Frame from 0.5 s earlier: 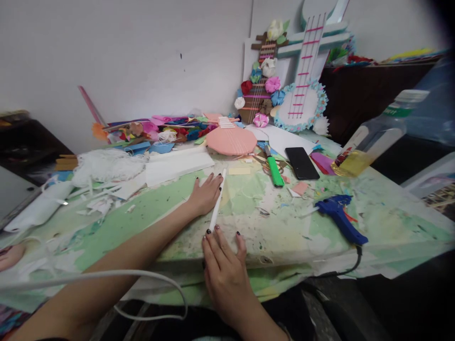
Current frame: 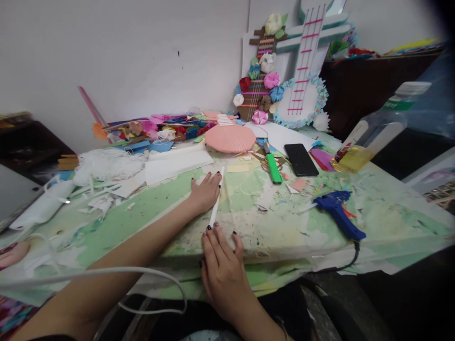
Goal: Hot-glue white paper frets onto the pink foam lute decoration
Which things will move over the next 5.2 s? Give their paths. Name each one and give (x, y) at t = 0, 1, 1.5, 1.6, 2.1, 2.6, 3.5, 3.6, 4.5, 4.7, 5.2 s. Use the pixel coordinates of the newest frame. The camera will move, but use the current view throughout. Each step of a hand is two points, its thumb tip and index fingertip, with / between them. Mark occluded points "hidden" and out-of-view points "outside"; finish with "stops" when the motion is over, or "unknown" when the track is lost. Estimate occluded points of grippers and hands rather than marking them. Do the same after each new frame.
long white folded paper strip: (217, 200) (217, 200) (218, 201) (217, 201) (219, 200) (219, 199) (220, 199) (221, 198) (214, 210) (215, 214) (221, 217)
left hand: (217, 186)/(222, 177) (217, 186)/(223, 177) (218, 185)/(223, 176) (218, 184)/(222, 174) (224, 191)/(223, 180) (224, 189)/(222, 177) (223, 178)/(224, 178) (223, 178)/(224, 181) (222, 166)/(223, 173) (224, 172)/(226, 177) (228, 175)/(229, 178)
right hand: (203, 261)/(202, 236) (201, 258)/(204, 232) (201, 258)/(204, 233) (201, 259)/(204, 233) (201, 260)/(205, 233) (202, 259)/(206, 233) (197, 262)/(203, 232) (195, 263)/(201, 233) (224, 154)/(219, 154) (225, 159)/(221, 159) (230, 160)/(222, 162)

